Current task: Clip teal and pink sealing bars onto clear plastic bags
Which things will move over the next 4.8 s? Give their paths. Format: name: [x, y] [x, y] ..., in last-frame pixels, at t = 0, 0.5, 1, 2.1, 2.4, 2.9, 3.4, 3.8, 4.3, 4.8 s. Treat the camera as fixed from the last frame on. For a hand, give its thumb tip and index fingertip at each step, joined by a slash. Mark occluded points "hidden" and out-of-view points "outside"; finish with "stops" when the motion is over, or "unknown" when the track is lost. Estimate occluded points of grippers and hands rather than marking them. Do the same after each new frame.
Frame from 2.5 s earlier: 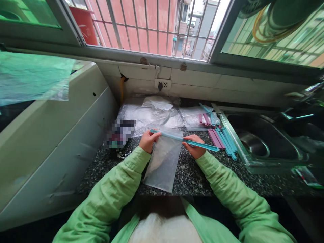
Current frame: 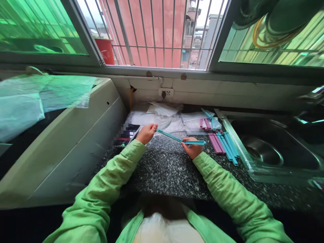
teal hinged sealing bar: [182, 141] [177, 146] [177, 145] [174, 144] [172, 143] [168, 143] [167, 144] stops
left hand: [158, 125]/[155, 132] [153, 132]/[149, 139] unknown
right hand: [182, 141]/[182, 141] [178, 147]/[178, 146] [182, 146]/[181, 141] [180, 147]/[177, 142] [180, 148]/[176, 142] [177, 149]/[174, 145] [176, 150]/[173, 146] [175, 151]/[172, 147] stops

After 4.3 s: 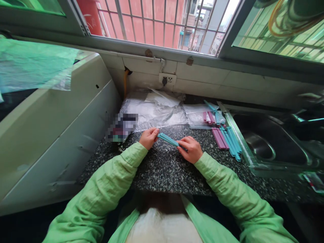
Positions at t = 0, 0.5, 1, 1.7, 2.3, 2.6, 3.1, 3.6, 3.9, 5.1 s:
left hand: [162, 128]/[157, 137] [162, 129]/[156, 137] [163, 128]/[157, 137] [165, 132]/[161, 137] stops

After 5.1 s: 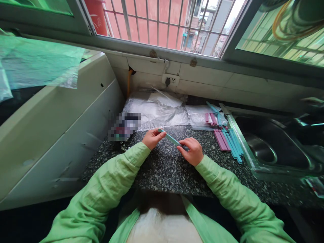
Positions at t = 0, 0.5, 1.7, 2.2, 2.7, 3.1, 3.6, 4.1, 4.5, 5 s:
teal hinged sealing bar: [173, 140] [172, 139] [190, 141] [218, 139] [234, 144] [241, 144] [238, 142] [236, 142] [238, 142] hidden
left hand: [168, 133]/[163, 137] [168, 132]/[163, 137] [187, 135]/[181, 136] [218, 137]/[208, 125] [238, 144]/[229, 128] [245, 146]/[237, 131] [240, 147]/[232, 139] [237, 147]/[232, 141] [233, 136]/[230, 132] [212, 106]/[207, 104]
right hand: [178, 146]/[179, 145] [179, 146]/[180, 146] [194, 148]/[196, 149] [220, 147]/[221, 149] [239, 150]/[239, 152] [243, 150]/[244, 152] [239, 150]/[240, 152] [238, 149]/[238, 150] [237, 133]/[238, 134] [216, 111]/[218, 111]

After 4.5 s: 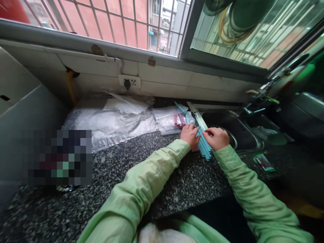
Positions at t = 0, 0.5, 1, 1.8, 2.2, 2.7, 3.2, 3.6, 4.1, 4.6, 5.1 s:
clear plastic bag: [167, 115] [167, 115] [163, 115] [162, 117] [155, 127] [137, 153] [120, 176] [119, 182] [120, 185] [118, 189] [120, 197]
teal hinged sealing bar: [180, 108] [180, 108] [179, 107] [176, 103] [171, 109] [155, 131] [138, 147] [138, 150] [139, 151] [136, 152] [139, 155]
left hand: [200, 135]/[197, 131] [178, 107]/[174, 105] [178, 107]/[171, 107] [177, 102]/[169, 103] [172, 110]/[161, 109] [155, 131]/[141, 129] [137, 148]/[124, 145] [135, 151]/[125, 149] [135, 151]/[131, 148] [128, 148]/[127, 150] [134, 155]/[131, 158]
right hand: [203, 132]/[204, 132] [182, 111]/[185, 111] [180, 110]/[183, 109] [179, 109]/[181, 108] [175, 117]/[178, 117] [159, 140]/[162, 140] [144, 156]/[147, 157] [142, 161]/[146, 162] [144, 161]/[147, 162] [143, 162]/[147, 162] [138, 165]/[145, 162]

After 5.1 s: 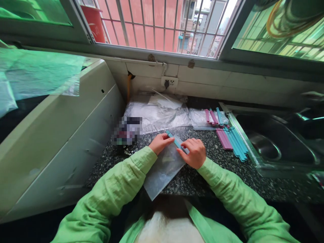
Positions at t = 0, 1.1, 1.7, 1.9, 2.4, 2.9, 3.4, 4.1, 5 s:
clear plastic bag: [164, 168] [167, 174] [168, 173] [168, 174] [172, 173] [171, 171] [171, 172] [167, 170] [164, 163]
left hand: [176, 139]/[172, 141] [171, 131]/[168, 141] [170, 131]/[168, 141] [171, 131]/[167, 140] [171, 131]/[167, 140] [170, 129]/[167, 139] [176, 143]/[171, 143] [175, 141]/[171, 142] [169, 135]/[166, 134]
right hand: [177, 148]/[182, 148] [179, 147]/[181, 147] [179, 147]/[182, 147] [179, 147]/[182, 147] [180, 145]/[185, 146] [180, 145]/[185, 146] [180, 145]/[185, 146] [181, 145]/[185, 145] [187, 141]/[190, 142]

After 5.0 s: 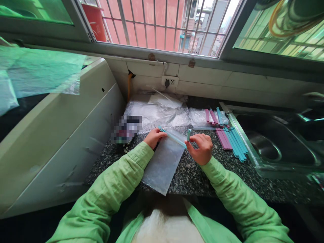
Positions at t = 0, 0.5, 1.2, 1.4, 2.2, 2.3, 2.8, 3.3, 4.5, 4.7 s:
clear plastic bag: [163, 162] [163, 160] [163, 157] [163, 156] [162, 153] [162, 153] [163, 153] [164, 156] [171, 119] [172, 103]
teal hinged sealing bar: [181, 140] [184, 142] [184, 140] [184, 138] [184, 134] [184, 134] [185, 135] [187, 138] stops
left hand: [168, 134]/[166, 134] [166, 132]/[164, 131] [164, 130]/[161, 129] [163, 129]/[160, 129] [159, 127]/[155, 126] [158, 127]/[155, 126] [160, 127]/[157, 127] [163, 129]/[159, 129] [165, 103]/[164, 107] [162, 87]/[162, 91]
right hand: [186, 140]/[189, 141] [189, 139]/[192, 141] [193, 137]/[195, 139] [195, 136]/[195, 137] [199, 135]/[198, 135] [199, 135]/[198, 134] [192, 136]/[192, 133] [185, 139]/[186, 136] [187, 138]/[187, 138] [187, 140]/[187, 140]

